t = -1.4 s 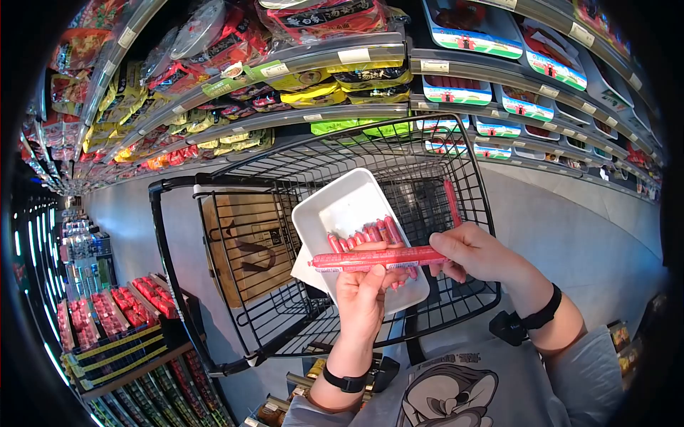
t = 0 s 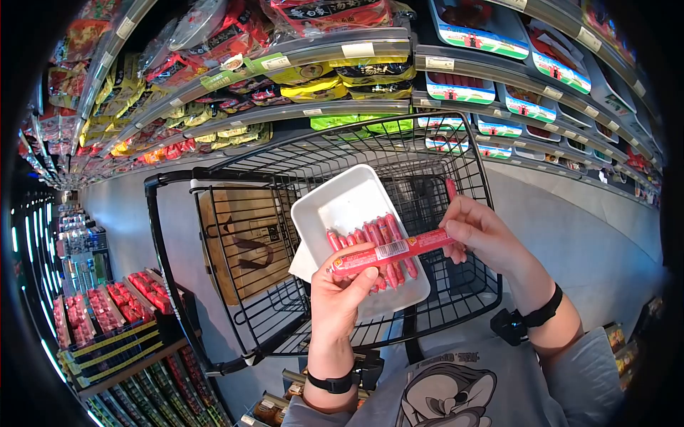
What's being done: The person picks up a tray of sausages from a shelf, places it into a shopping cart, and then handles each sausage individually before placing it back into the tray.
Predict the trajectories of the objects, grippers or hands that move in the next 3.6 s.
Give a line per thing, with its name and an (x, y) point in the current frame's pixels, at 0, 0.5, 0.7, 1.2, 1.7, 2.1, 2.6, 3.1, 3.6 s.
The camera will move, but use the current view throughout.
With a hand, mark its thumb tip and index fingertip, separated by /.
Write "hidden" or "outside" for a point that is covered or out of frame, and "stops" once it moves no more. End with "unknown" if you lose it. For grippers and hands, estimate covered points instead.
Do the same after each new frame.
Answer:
red wrapped sausage stick: (391, 251) (372, 247) (384, 254) hidden hidden hidden hidden hidden hidden
red wrapped sausage stick: (452, 196) (452, 196) (452, 196) (447, 198) (445, 199) (447, 206) (492, 233) (511, 243) (518, 237)
left hand: (376, 269)/(368, 245) (364, 237)/(372, 234) (384, 248)/(386, 248) (393, 243)/(395, 235) (397, 244)/(401, 236) (410, 252)/(412, 240) (415, 274)/(423, 258) (421, 284)/(418, 265) (424, 286)/(413, 268)
right hand: (450, 223)/(449, 230) (398, 268)/(391, 251) (385, 275)/(380, 264) (440, 207)/(447, 187) (436, 216)/(442, 202) (419, 208)/(419, 193) (436, 231)/(420, 211) (441, 234)/(423, 213) (442, 237)/(422, 211)

